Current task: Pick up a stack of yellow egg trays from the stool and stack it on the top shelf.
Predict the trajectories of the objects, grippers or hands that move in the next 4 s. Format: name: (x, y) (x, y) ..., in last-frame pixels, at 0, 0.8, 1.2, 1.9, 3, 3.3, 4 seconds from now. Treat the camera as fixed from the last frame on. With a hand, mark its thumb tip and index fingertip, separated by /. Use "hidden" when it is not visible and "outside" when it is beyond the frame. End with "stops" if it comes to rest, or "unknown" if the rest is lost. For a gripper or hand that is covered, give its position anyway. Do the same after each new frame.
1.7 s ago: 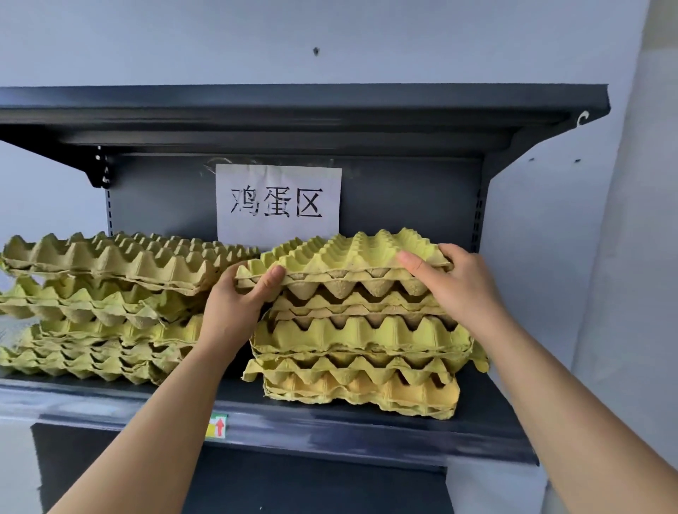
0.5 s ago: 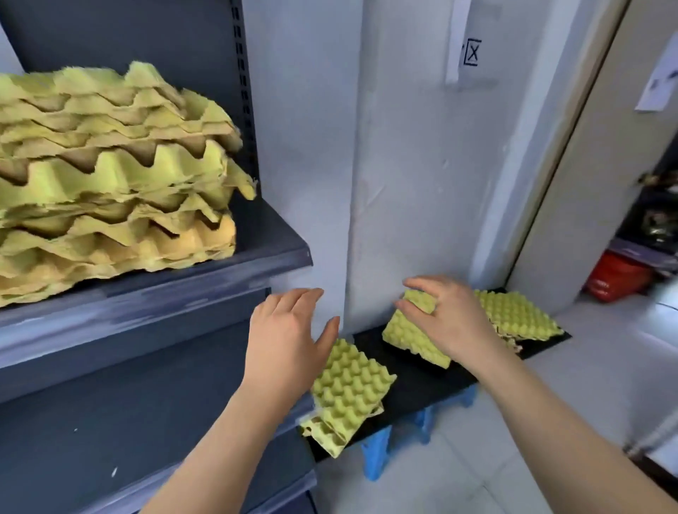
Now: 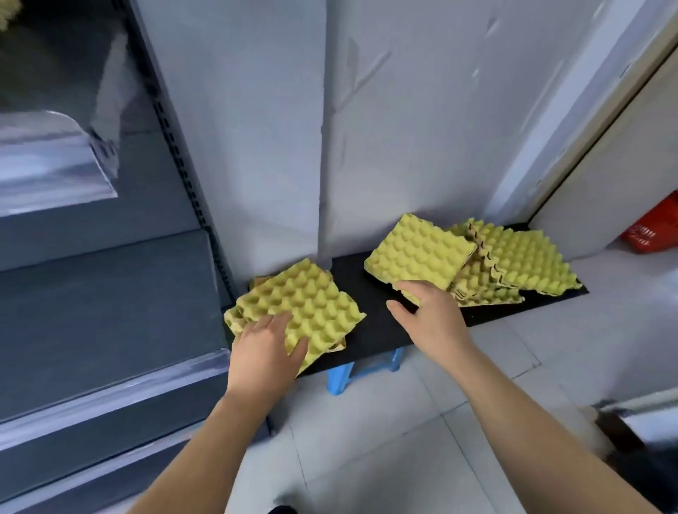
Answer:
stack of yellow egg trays: (297, 311) (297, 311) (295, 312) (323, 278) outside outside hidden
left hand: (304, 339)/(291, 317) (298, 352)/(264, 347) (301, 353)/(259, 351) (325, 319)/(270, 300) unknown
right hand: (388, 300)/(394, 281) (344, 317)/(351, 297) (340, 331)/(346, 298) (370, 298)/(382, 269) (591, 97)/outside unknown

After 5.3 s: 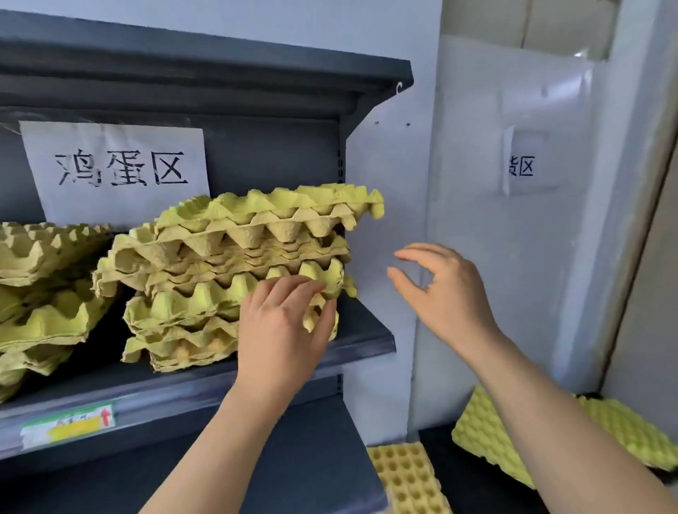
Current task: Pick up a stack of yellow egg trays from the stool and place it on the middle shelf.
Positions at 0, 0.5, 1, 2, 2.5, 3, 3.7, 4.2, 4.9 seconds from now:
stack of yellow egg trays: (617, 426) (617, 426) (617, 426) (617, 426) (604, 418) (604, 421) (591, 358) (547, 363) (407, 442)
left hand: (328, 299)/(320, 287) (522, 400)/(504, 397) (555, 420)/(544, 411) (618, 417)/(597, 410) (616, 438)/(574, 417) (616, 438)/(571, 413) (612, 384)/(569, 373) (573, 404)/(541, 392) (437, 495)/outside
right hand: (391, 269)/(396, 257) (566, 399)/(563, 385) (614, 407)/(612, 400) (665, 414)/(667, 414) (651, 440)/(659, 436) (651, 452)/(655, 444) (621, 367)/(611, 355) (565, 366)/(545, 342) (423, 426)/(408, 395)

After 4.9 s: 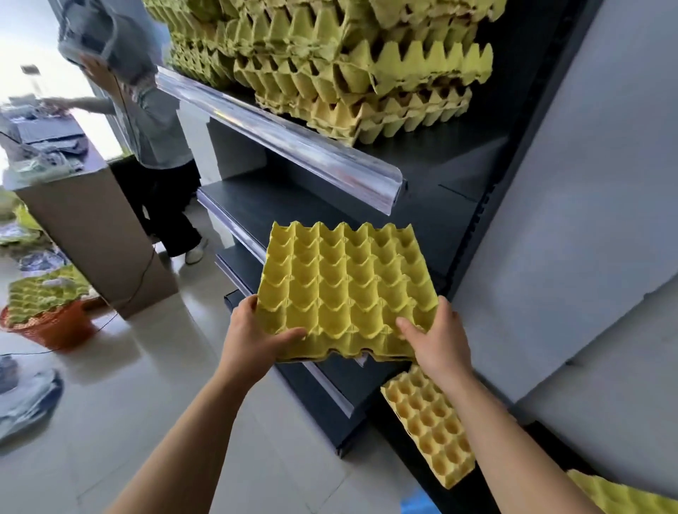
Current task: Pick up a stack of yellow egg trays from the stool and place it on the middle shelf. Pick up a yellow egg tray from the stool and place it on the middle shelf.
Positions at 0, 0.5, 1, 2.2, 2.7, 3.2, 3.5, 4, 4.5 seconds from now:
stack of yellow egg trays: (344, 289) (275, 239) (249, 211) (257, 195) (254, 189) stops
left hand: (311, 331)/(269, 297) (234, 260)/(214, 237) (200, 212)/(201, 204) (219, 188)/(222, 183) (232, 207)/(243, 203) (288, 332)/(301, 325) (378, 388)/(398, 382) (547, 475)/(564, 461) outside/(621, 495)
right hand: (398, 317)/(438, 296) (302, 250)/(338, 234) (255, 218)/(290, 214) (241, 205)/(266, 205) (246, 239)/(257, 235) (299, 382)/(318, 385) (400, 477)/(438, 494) outside outside

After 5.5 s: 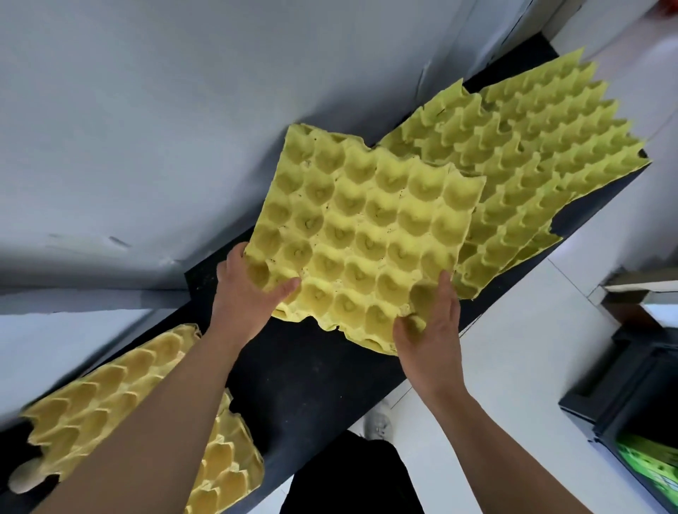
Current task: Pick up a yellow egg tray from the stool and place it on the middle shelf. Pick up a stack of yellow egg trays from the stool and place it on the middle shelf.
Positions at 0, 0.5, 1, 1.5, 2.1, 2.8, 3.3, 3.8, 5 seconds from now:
stack of yellow egg trays: (360, 238) (331, 330) hidden hidden hidden hidden hidden hidden hidden
left hand: (300, 279)/(249, 242) (272, 457)/(130, 410) unknown
right hand: (399, 316)/(451, 267) (462, 400)/(502, 300) unknown

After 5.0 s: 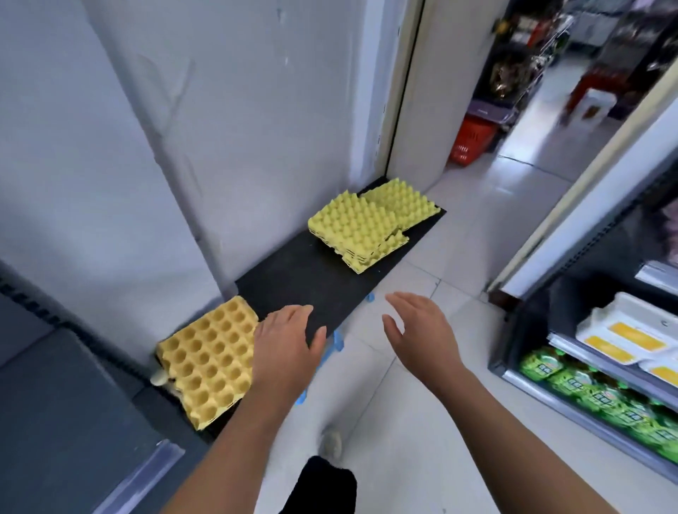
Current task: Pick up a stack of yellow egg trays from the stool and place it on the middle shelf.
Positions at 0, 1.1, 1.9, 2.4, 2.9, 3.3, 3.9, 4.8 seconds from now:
stack of yellow egg trays: (354, 225) (354, 225) (350, 237) (352, 232) (354, 232) (355, 219) (352, 211) (303, 191)
left hand: (320, 327)/(308, 308) (377, 206)/(362, 205) (360, 236)/(335, 235) (359, 227)/(336, 229) (359, 227)/(342, 236) (358, 216)/(340, 217) (357, 207)/(337, 210) (335, 192)/(307, 197)
right hand: (389, 319)/(390, 299) (409, 192)/(408, 188) (380, 215)/(377, 203) (379, 208)/(376, 199) (383, 204)/(385, 204) (388, 198)/(386, 192) (386, 185)/(386, 178) (350, 148)/(344, 140)

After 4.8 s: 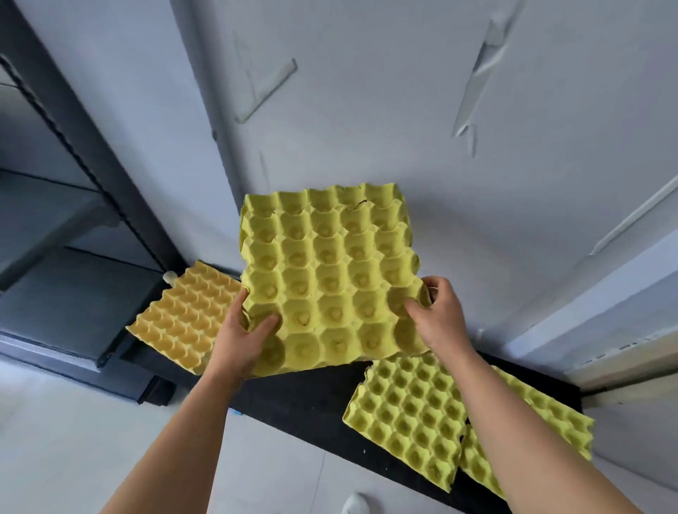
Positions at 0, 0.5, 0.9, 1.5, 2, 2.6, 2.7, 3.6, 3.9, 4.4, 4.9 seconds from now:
stack of yellow egg trays: (332, 278) (123, 252) outside outside outside outside outside outside outside outside outside
left hand: (279, 315)/(252, 284) outside outside outside outside outside outside outside outside outside outside
right hand: (407, 298)/(419, 281) (167, 274)/(185, 248) outside outside outside outside outside outside outside outside outside

